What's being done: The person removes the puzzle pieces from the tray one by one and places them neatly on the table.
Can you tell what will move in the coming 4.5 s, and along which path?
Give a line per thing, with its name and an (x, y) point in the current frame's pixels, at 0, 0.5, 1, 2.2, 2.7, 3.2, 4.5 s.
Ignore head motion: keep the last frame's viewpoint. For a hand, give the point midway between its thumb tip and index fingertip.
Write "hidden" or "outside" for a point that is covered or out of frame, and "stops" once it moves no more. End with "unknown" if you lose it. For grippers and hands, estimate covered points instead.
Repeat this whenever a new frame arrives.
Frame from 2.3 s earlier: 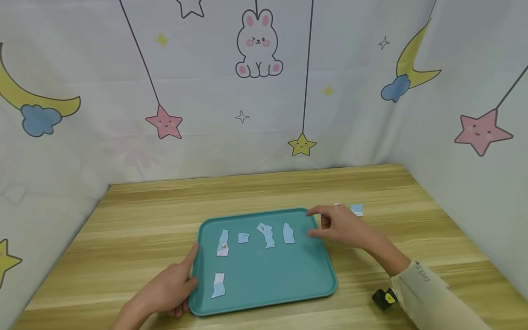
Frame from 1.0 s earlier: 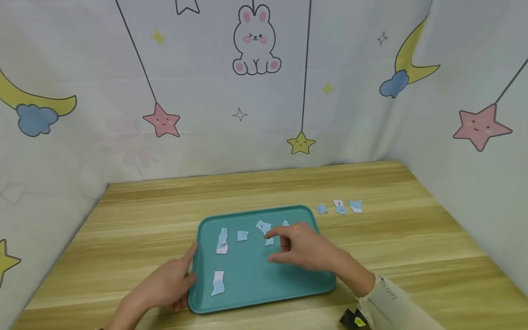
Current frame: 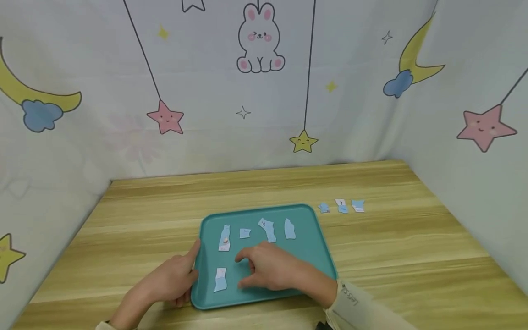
blue and white rectangular puzzle piece: (220, 280) (220, 280) (220, 280) (221, 281) (235, 266) (262, 251) (291, 238)
right hand: (234, 272) (226, 275) (223, 279) (222, 278) (236, 265) (261, 251) (290, 239)

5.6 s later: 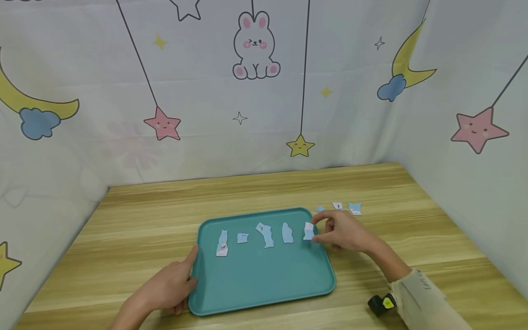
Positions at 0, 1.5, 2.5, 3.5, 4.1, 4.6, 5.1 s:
blue and white rectangular puzzle piece: (309, 231) (341, 219) (357, 213) (370, 209) stops
right hand: (307, 232) (339, 219) (354, 212) (367, 208) stops

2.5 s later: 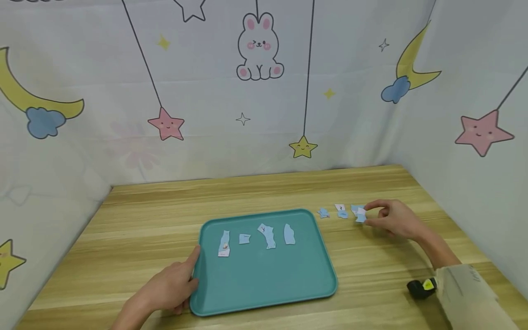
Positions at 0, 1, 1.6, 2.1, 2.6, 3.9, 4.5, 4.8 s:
blue and white rectangular puzzle piece: (361, 215) (374, 211) stops
right hand: (357, 215) (370, 210) (372, 209) (372, 209) (370, 207) (341, 202) (318, 213) (306, 218)

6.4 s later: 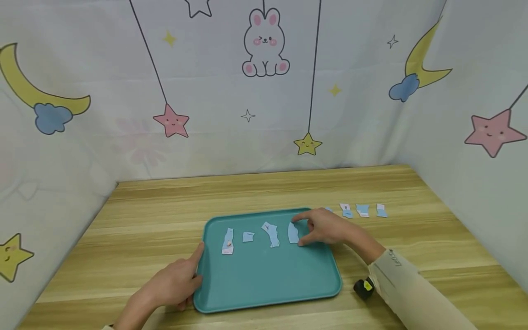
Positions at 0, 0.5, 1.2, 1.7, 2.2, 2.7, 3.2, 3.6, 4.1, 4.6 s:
plain blue tapered puzzle piece: (293, 234) (293, 234) (298, 231) (302, 230) (309, 229) (320, 231) (334, 232) (338, 238) stops
right hand: (290, 232) (289, 232) (294, 229) (297, 228) (304, 228) (316, 229) (329, 229) (333, 235) stops

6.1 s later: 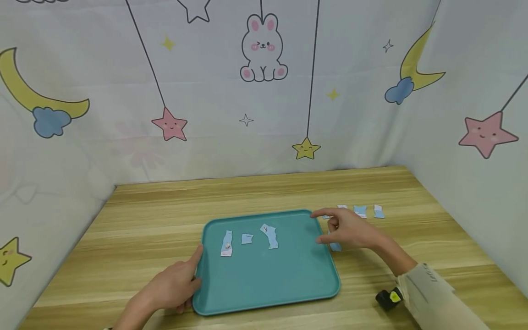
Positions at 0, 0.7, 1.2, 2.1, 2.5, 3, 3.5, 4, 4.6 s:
bent blue puzzle piece with red mark: (271, 236) (271, 236) (271, 236) (271, 236) (270, 236) (272, 234) (274, 233) (283, 232) (292, 232)
right hand: (309, 228) (289, 228) (278, 233) (270, 237) (269, 237) (271, 237) (275, 237) (282, 235) (292, 235)

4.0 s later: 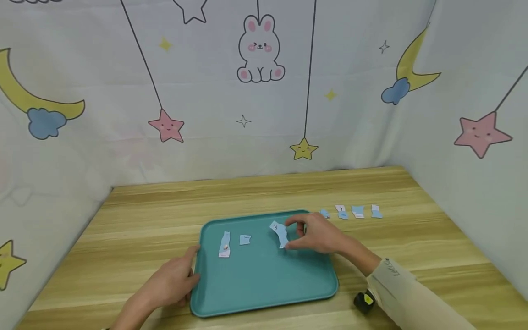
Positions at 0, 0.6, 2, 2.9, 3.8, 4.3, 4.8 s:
bent blue puzzle piece with red mark: (280, 233) (290, 232) (313, 231) (334, 232) (351, 234) stops
right hand: (280, 236) (290, 236) (312, 234) (332, 232) (348, 235) (349, 237) (346, 231)

